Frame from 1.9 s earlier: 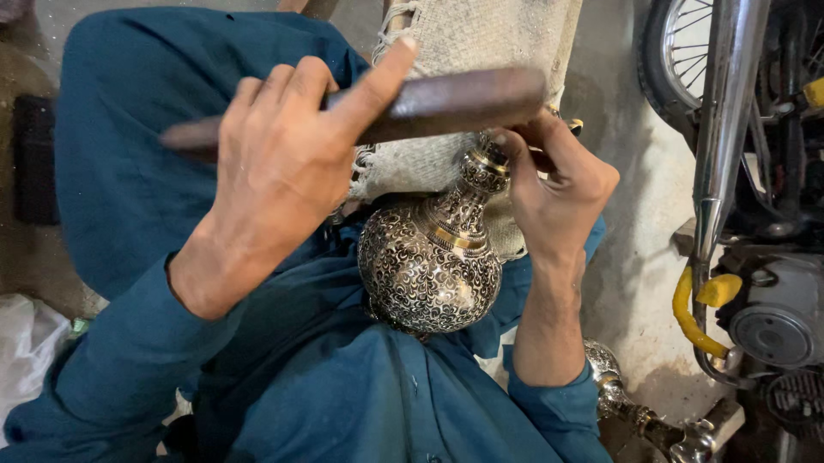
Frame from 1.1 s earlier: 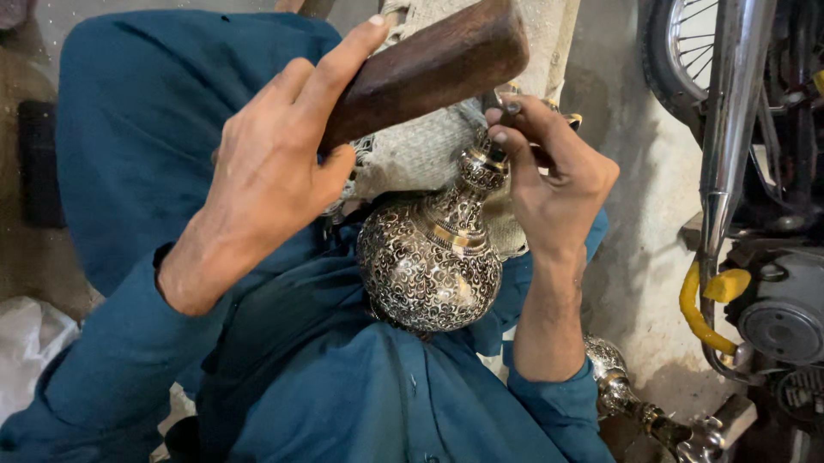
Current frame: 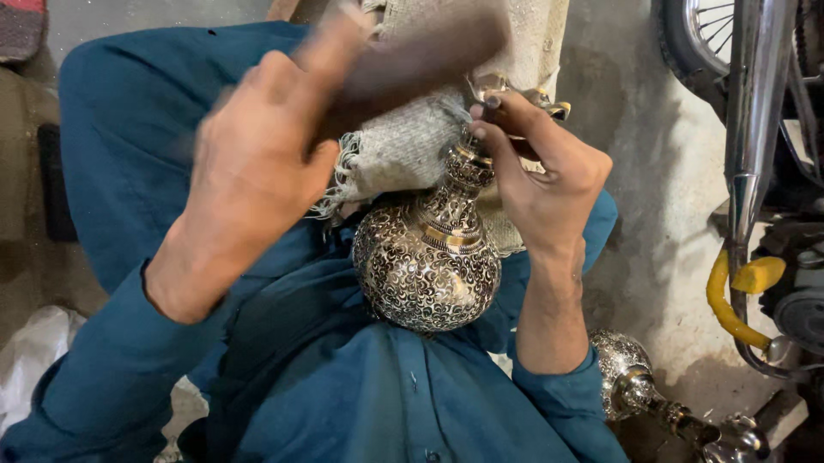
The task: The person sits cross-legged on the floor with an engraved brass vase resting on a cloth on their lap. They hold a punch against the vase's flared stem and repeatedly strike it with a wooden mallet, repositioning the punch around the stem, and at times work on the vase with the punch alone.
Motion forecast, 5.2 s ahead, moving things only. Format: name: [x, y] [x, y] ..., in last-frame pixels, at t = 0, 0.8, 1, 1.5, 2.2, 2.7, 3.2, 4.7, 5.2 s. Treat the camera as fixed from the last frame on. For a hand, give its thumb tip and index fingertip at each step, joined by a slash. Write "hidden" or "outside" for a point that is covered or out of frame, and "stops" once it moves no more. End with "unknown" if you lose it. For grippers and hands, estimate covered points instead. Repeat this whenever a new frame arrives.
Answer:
dark wooden mallet: [360, 86] [348, 98] [356, 101] [354, 93] [396, 97] [368, 103] [412, 150] [396, 117] [439, 107]
small metal punch: [491, 105] [494, 112] [496, 112] [497, 111] [502, 120] [543, 133] [528, 129] hidden [529, 126]
left hand: [328, 135]/[350, 26] [311, 110]/[375, 33] [313, 121]/[382, 36] [320, 128]/[368, 43] [345, 134]/[410, 38] [366, 170]/[360, 89] [384, 198]/[402, 119] [349, 118]/[451, 48] [376, 146]/[456, 53]
right hand: [488, 120]/[497, 89] [492, 126]/[509, 89] [500, 124]/[513, 86] [496, 126]/[513, 91] [496, 131]/[514, 103] [532, 140]/[546, 112] [514, 133]/[533, 109] [512, 135]/[536, 103] [517, 137]/[538, 111]

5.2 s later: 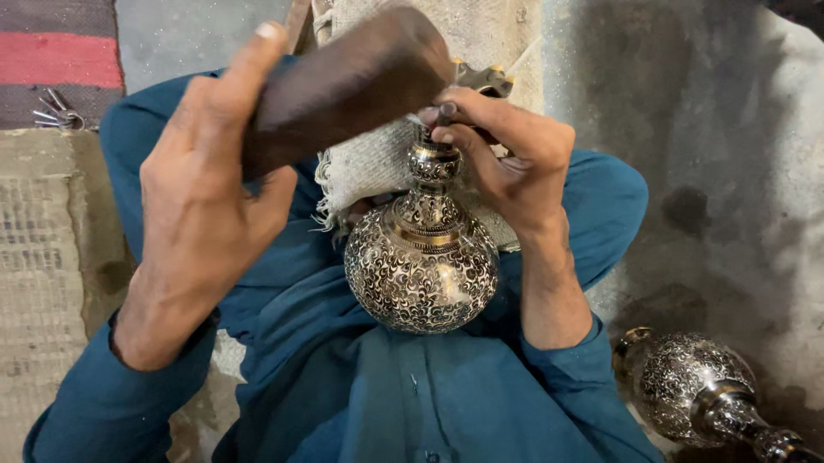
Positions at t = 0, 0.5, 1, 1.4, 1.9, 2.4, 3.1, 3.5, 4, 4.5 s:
dark wooden mallet: [303, 113] [295, 109] [291, 100] [303, 120] [293, 89] [291, 93] [309, 103] [316, 80] [303, 82] [335, 82]
small metal punch: [444, 113] [442, 112] [448, 116] [452, 115] [458, 114] [457, 111] [465, 112] [470, 112] [462, 115] [477, 111]
left hand: [274, 159]/[253, 61] [270, 151]/[276, 52] [274, 145]/[301, 43] [271, 147]/[308, 45] [278, 137]/[297, 23] [284, 129]/[311, 15] [260, 124]/[329, 38] [296, 141]/[317, 14] [277, 110]/[342, 18] [306, 143]/[334, 17]
right hand: [438, 126]/[445, 96] [435, 127]/[444, 93] [444, 127]/[449, 94] [442, 132]/[453, 101] [450, 125]/[454, 95] [452, 131]/[466, 97] [455, 133]/[469, 95] [465, 125]/[470, 93] [465, 128]/[473, 96] [475, 119]/[477, 92]

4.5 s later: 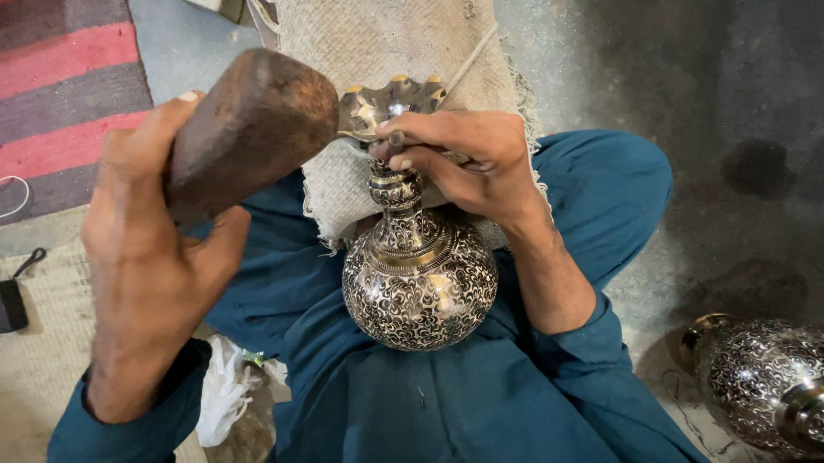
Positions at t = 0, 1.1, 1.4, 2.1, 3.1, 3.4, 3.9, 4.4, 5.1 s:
dark wooden mallet: [225, 157] [236, 165] [230, 162] [280, 296] [271, 255] [237, 244] [182, 212] [179, 203] [191, 179]
small metal punch: [394, 141] hidden hidden [519, 209] [345, 155] [340, 153] stops
left hand: [228, 209]/[182, 113] [210, 185]/[240, 108] [210, 175]/[235, 97] [311, 342]/[301, 279] [295, 279]/[273, 250] [257, 279]/[208, 230] [204, 252]/[125, 194] [176, 202]/[153, 154] [212, 227]/[120, 156]
right hand: [399, 147]/[383, 125] [409, 158]/[403, 120] [402, 163]/[401, 129] [537, 212]/[546, 195] [350, 165]/[330, 139] [346, 163]/[328, 136] [337, 165]/[322, 138] [342, 161]/[321, 132] [344, 161]/[322, 133]

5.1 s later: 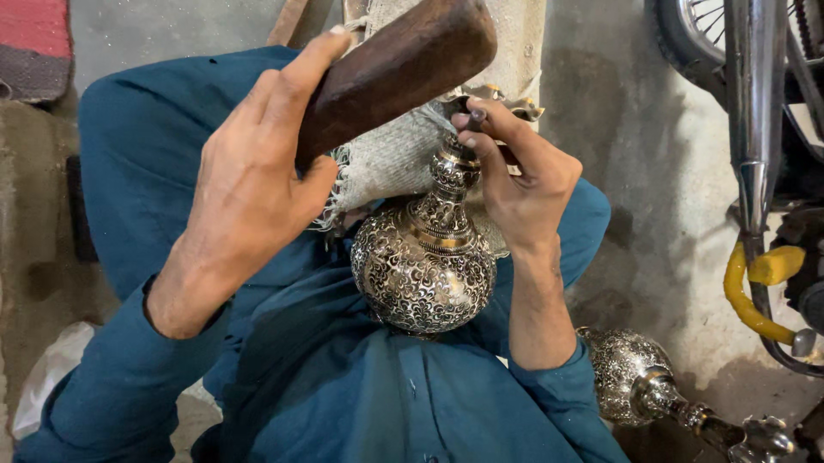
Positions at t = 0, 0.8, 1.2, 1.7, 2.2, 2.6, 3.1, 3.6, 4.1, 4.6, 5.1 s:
dark wooden mallet: [360, 96] [349, 98] [346, 113] [356, 99] [367, 93] [358, 101] [345, 113] [348, 110] [374, 99] [363, 100] [359, 96]
small metal punch: [475, 118] [476, 117] [480, 120] [485, 122] [489, 120] [495, 124] [501, 124] [506, 123] [511, 123] [517, 124] [522, 126]
left hand: [324, 157]/[330, 43] [314, 147]/[330, 45] [315, 137]/[364, 45] [328, 143]/[363, 45] [340, 135]/[394, 39] [335, 140]/[401, 32] [330, 116]/[410, 51] [328, 115]/[425, 51] [348, 126]/[447, 34] [342, 108]/[452, 41] [345, 104]/[461, 44]
right hand: [473, 129]/[479, 98] [476, 129]/[482, 96] [477, 130]/[489, 99] [485, 131]/[496, 104] [482, 135]/[495, 108] [487, 131]/[502, 103] [491, 135]/[511, 105] [492, 138]/[511, 107] [497, 138]/[520, 109] [496, 142]/[520, 111] [501, 143]/[521, 116]

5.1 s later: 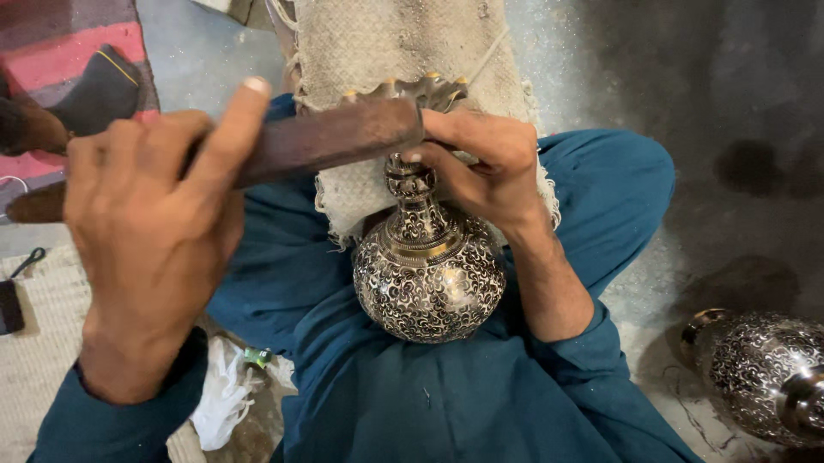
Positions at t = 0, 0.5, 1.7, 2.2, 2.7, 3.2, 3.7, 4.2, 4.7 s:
dark wooden mallet: [242, 156] [238, 153] [309, 376] stops
small metal punch: [422, 127] [432, 126] [548, 126] [459, 150] [411, 135] [434, 126] [544, 345] [517, 388] [558, 411]
engraved brass vase: [425, 256] [425, 256] [425, 256] [425, 256] [425, 256] [425, 256] [425, 256] [427, 255] [483, 247]
left hand: [211, 175]/[248, 99] [214, 179]/[244, 95] outside outside outside outside [291, 184]/[291, 154] [427, 112]/[417, 107] [354, 53]/[366, 61]
right hand: [414, 150]/[413, 119] [429, 142]/[431, 113] [558, 118]/[545, 116] [453, 165]/[456, 138] [404, 146]/[398, 116] [453, 143]/[461, 115] [536, 315]/[521, 325] [502, 332]/[474, 342] [585, 359]/[561, 373]

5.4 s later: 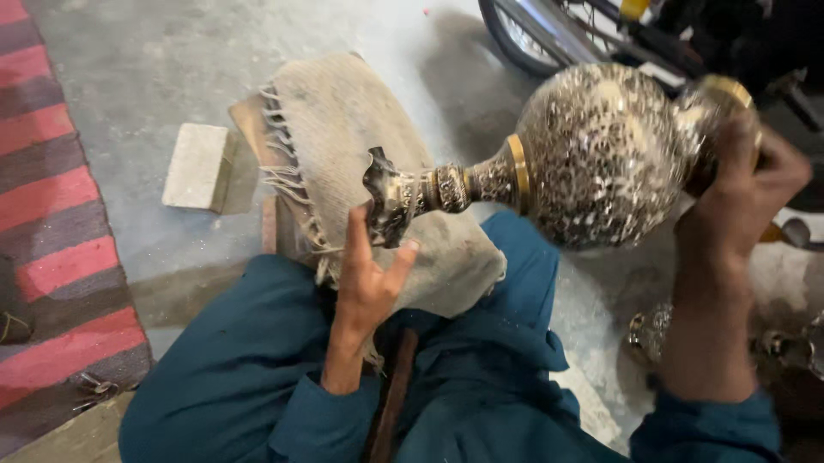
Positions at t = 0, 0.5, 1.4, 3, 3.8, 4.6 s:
small metal punch: hidden hidden hidden hidden [459, 220] [474, 177]
engraved brass vase: [573, 165] [520, 96] [391, 134] [364, 140] [355, 140] [356, 135]
thin off-white cord loop: [352, 218] [339, 193] hidden hidden [367, 212] [367, 212]
left hand: [409, 237]/[384, 204] [282, 223]/[289, 224] [423, 281]/[406, 252] [387, 227]/[372, 221] [397, 282]/[405, 258] [336, 343]/[329, 329]
right hand: [728, 127]/[704, 156] outside [300, 9]/[334, 23] [437, 190]/[434, 179] [466, 202]/[462, 202] [465, 182]/[458, 169]

